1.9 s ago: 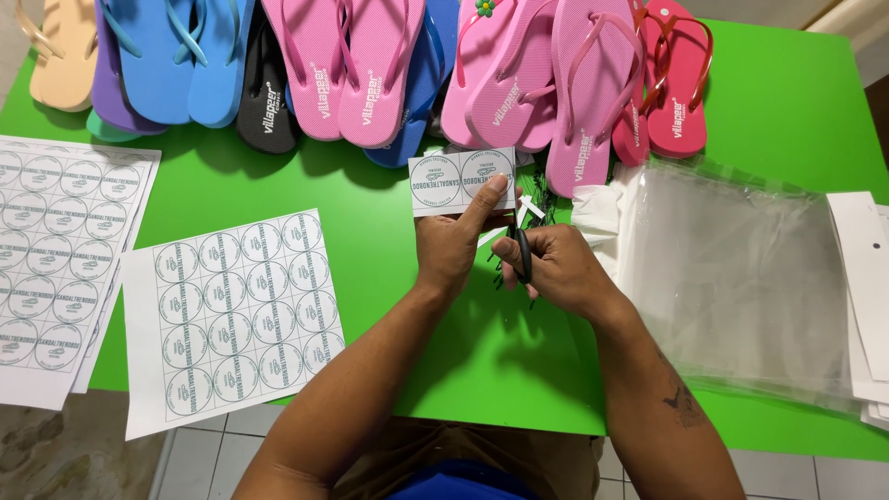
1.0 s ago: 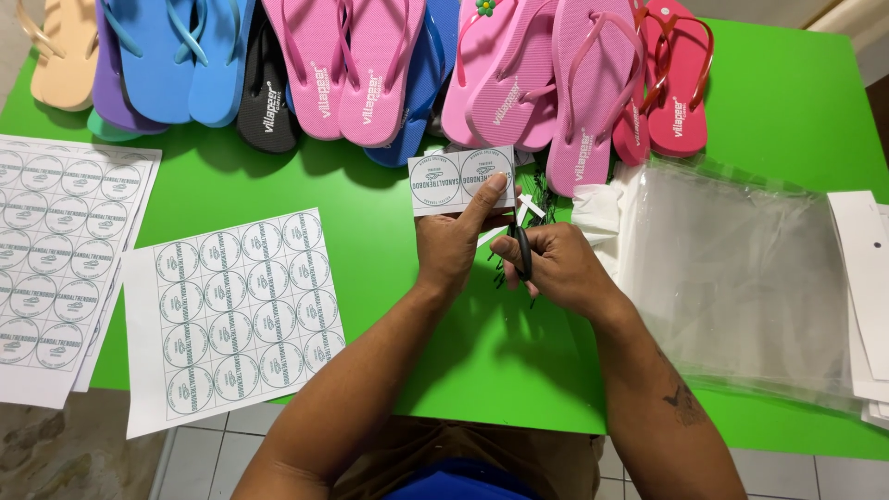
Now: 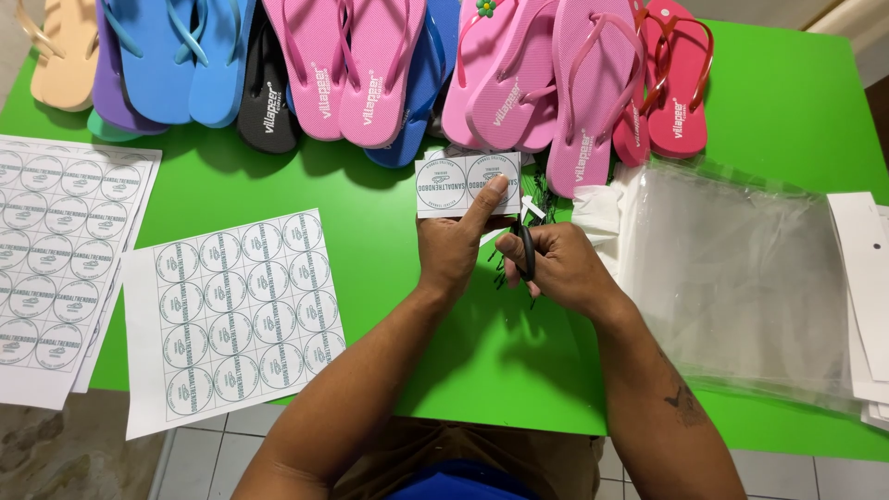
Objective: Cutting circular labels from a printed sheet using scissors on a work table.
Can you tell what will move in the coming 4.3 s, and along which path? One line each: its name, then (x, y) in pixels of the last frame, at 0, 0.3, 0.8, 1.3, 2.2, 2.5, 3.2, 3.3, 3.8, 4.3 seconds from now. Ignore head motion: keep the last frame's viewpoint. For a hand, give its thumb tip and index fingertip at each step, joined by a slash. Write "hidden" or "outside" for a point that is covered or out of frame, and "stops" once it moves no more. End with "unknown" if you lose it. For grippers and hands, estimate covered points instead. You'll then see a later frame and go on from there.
black-handled scissors: (524, 242) (525, 242) (524, 242) (525, 242) (530, 240) (530, 240) (533, 239) (533, 239) (533, 240) (558, 207)
right hand: (494, 234)/(507, 278) (494, 234)/(509, 279) (493, 233)/(510, 280) (494, 233)/(509, 281) (500, 229)/(512, 275) (499, 229)/(511, 277) (501, 227)/(512, 274) (501, 226)/(512, 274) (502, 225)/(512, 275) (561, 186)/(517, 230)

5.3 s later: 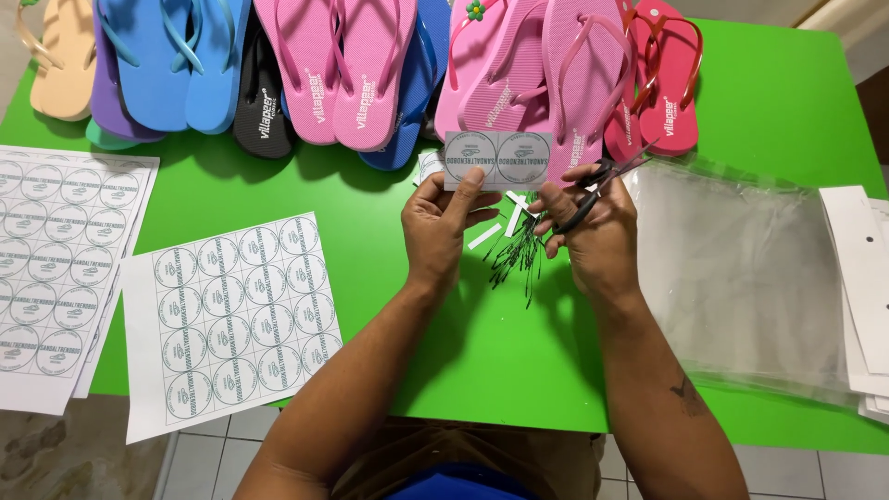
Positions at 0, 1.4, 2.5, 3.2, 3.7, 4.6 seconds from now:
black-handled scissors: (594, 183) (509, 243) stops
right hand: (548, 182)/(569, 178) (486, 242)/(498, 283) (482, 243)/(497, 290) (481, 240)/(495, 285) (480, 241)/(497, 284) (479, 244)/(501, 291)

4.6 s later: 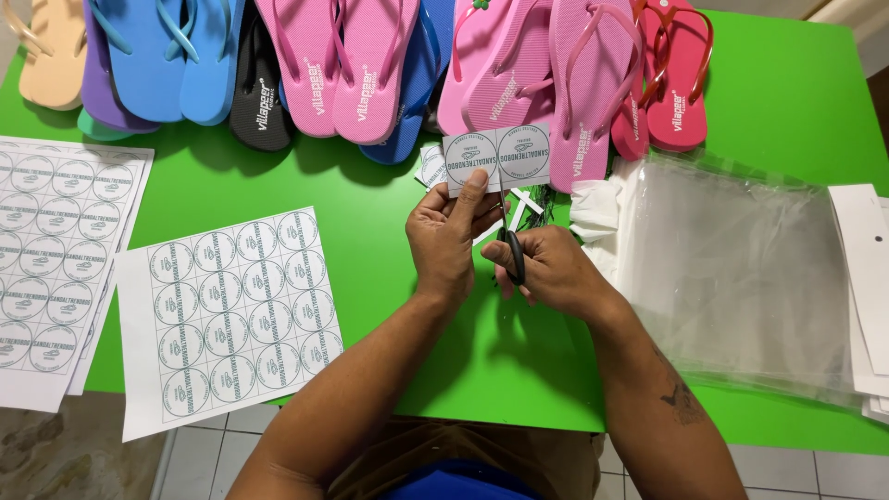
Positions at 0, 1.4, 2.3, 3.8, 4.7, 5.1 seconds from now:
small printed label piece: (497, 160) (494, 170) (492, 171) (498, 178) (504, 183) (503, 183)

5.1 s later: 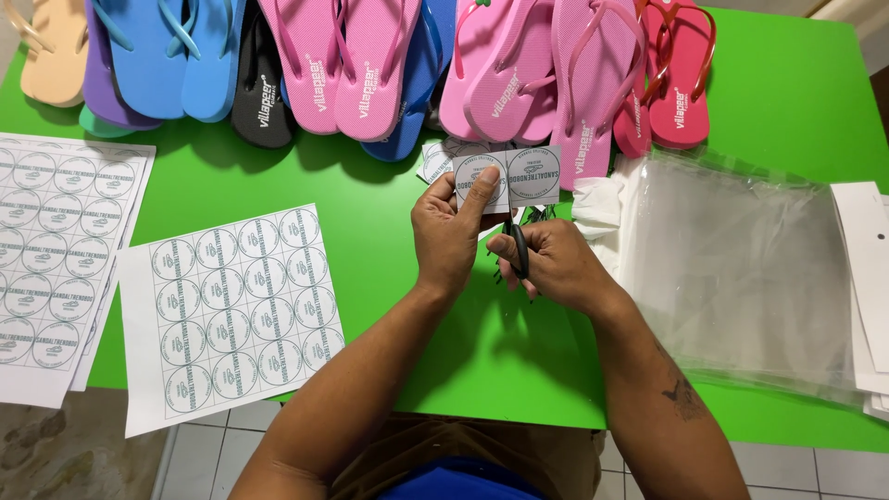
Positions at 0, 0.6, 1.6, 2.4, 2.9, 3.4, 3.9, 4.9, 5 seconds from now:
black-handled scissors: (515, 236) (514, 236) (519, 234) (519, 227) (602, 179) (589, 189) (603, 185) (512, 236) (512, 236)
small printed label piece: (506, 179) (503, 181) (512, 186) (509, 190) (483, 188) (498, 191) (517, 183) (482, 155) (482, 155)
left hand: (501, 166)/(495, 178) (494, 163)/(491, 174) (501, 170)/(495, 175) (499, 170)/(490, 180) (499, 170)/(490, 184) (514, 178)/(500, 188) (523, 191)/(511, 199) (493, 162)/(487, 180) (492, 164)/(486, 181)
right hand: (486, 235)/(506, 278) (485, 236)/(507, 281) (490, 231)/(508, 277) (499, 216)/(509, 276) (609, 165)/(550, 196) (524, 201)/(561, 180) (539, 187)/(579, 171) (496, 230)/(496, 272) (495, 230)/(497, 273)

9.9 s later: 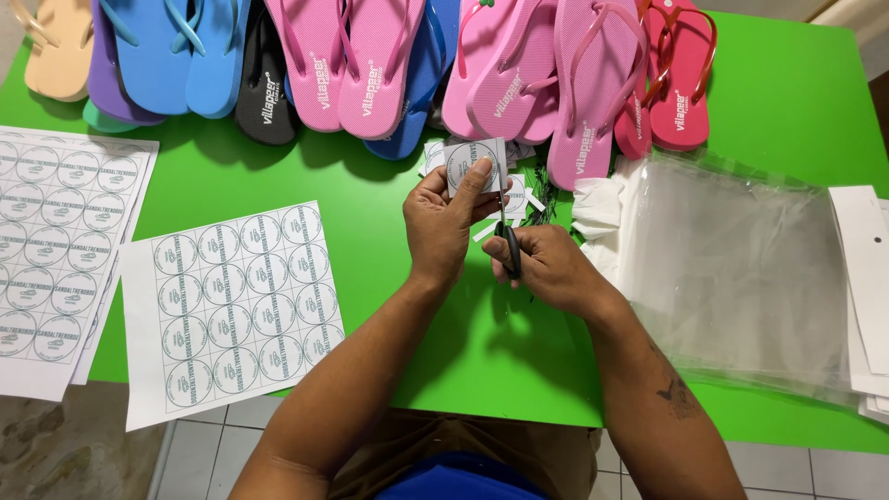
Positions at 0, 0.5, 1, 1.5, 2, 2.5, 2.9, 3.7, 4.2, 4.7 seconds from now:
small printed label piece: (475, 167) (475, 167) (473, 168) (483, 175) (481, 174) (480, 175) (481, 175) (477, 179) stops

